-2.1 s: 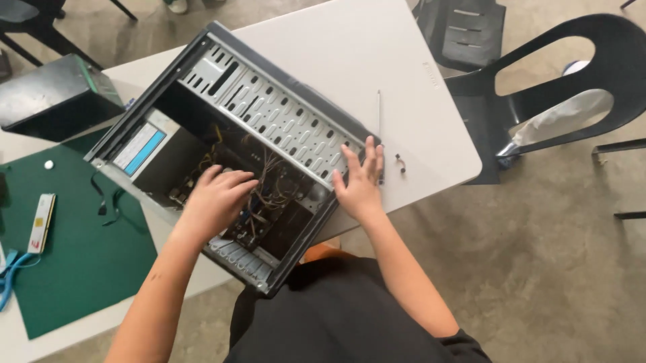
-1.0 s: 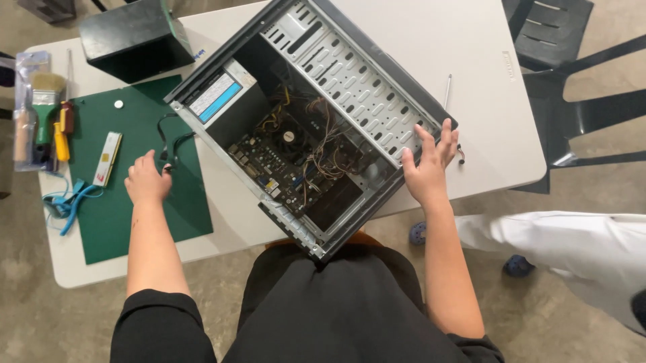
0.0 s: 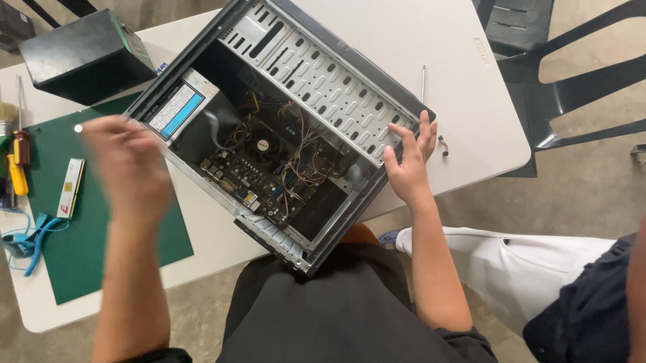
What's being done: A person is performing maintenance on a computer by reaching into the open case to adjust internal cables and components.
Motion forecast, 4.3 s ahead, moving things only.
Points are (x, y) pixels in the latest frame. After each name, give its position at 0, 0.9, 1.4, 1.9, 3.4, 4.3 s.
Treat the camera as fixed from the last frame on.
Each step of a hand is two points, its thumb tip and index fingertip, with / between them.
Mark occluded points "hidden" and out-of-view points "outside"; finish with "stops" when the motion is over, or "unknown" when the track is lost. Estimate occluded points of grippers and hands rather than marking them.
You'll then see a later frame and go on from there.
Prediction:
black SATA cable: (210, 125) (336, 173) (339, 169) (345, 173) (355, 176) (356, 174)
left hand: (135, 136)/(136, 132) (338, 176)/(338, 175) (341, 174)/(336, 171) (341, 173)/(338, 173) (346, 179)/(339, 172) (340, 179)/(339, 165)

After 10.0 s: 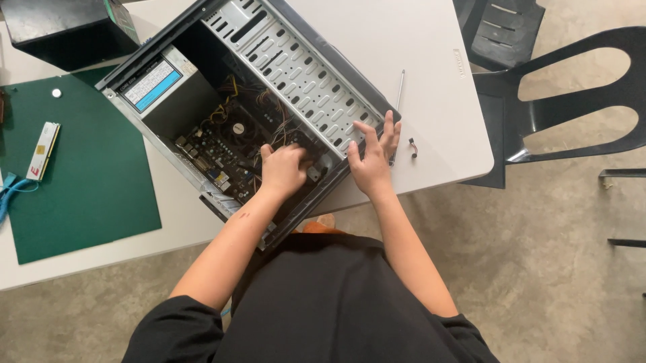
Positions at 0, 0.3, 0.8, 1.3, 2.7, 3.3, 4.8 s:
black SATA cable: (308, 163) (312, 165) (312, 165) (311, 166) (315, 166) (316, 167) (296, 168)
left hand: (310, 164)/(306, 162) (317, 164)/(312, 166) (318, 163)/(313, 163) (321, 164)/(315, 164) (321, 163)/(311, 164) (318, 165)/(312, 164) (264, 150)/(264, 159)
right hand: (351, 144)/(355, 124) (352, 145)/(355, 124) (352, 145)/(356, 125) (353, 148)/(356, 126) (354, 150)/(357, 127) (354, 152)/(357, 127) (311, 175)/(301, 164)

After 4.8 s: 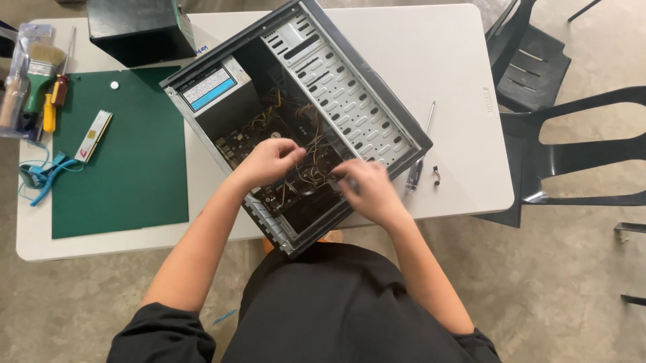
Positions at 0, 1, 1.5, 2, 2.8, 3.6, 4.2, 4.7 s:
black SATA cable: (328, 175) (362, 170) (356, 169) (332, 139) stops
left hand: (303, 154)/(300, 163) (304, 155)/(320, 143) (326, 154)/(331, 146) (327, 142)/(325, 144) (331, 139)/(329, 145) (333, 140)/(331, 141) (337, 141)/(335, 142) (341, 140)/(339, 142)
right hand: (341, 184)/(332, 172) (373, 148)/(357, 158) (342, 151)/(338, 142) (338, 150)/(337, 138) (343, 148)/(346, 138) stops

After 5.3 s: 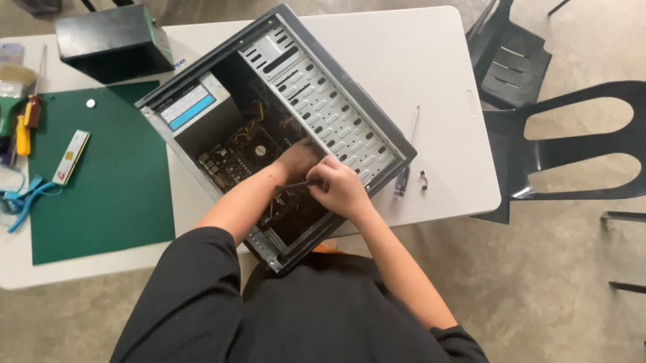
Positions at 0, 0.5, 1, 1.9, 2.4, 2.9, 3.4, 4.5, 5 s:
open desktop computer case: (277, 136) (277, 136) (277, 136) (279, 143) (276, 159) (278, 151) stops
black SATA cable: (301, 185) (291, 199) (274, 185) (323, 187) (323, 187) (323, 187) (323, 187) (323, 187) hidden
small wired PC buzzer: (424, 180) (424, 180) (424, 180) (424, 180) hidden hidden hidden (328, 190) hidden
left hand: (320, 165)/(320, 168) (293, 172)/(297, 167) (172, 218)/(157, 195) (236, 210)/(229, 191) (270, 250)/(270, 234) (202, 194)/(192, 172) (205, 194)/(198, 173) (206, 189)/(205, 170) (204, 187)/(203, 169)
right hand: (313, 186)/(310, 177) (313, 203)/(301, 193) (318, 189)/(293, 174) (350, 206)/(355, 176) (375, 175)/(387, 139) (408, 175)/(414, 173) (406, 190)/(416, 177) (327, 191)/(331, 182) (318, 220)/(320, 214)

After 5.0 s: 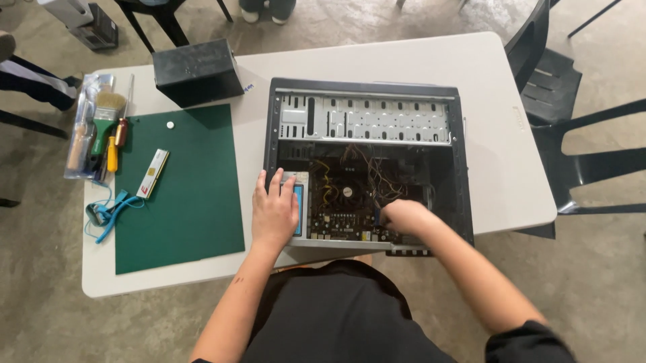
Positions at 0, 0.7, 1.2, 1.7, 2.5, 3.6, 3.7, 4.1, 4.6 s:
right hand: (388, 229)/(387, 224) (412, 243)/(408, 238) (406, 228)/(411, 220) (405, 221)/(410, 220) (405, 223)/(408, 220) (402, 220)/(410, 215) (404, 214)/(411, 211) (408, 214)/(411, 216) (402, 225)/(411, 218)

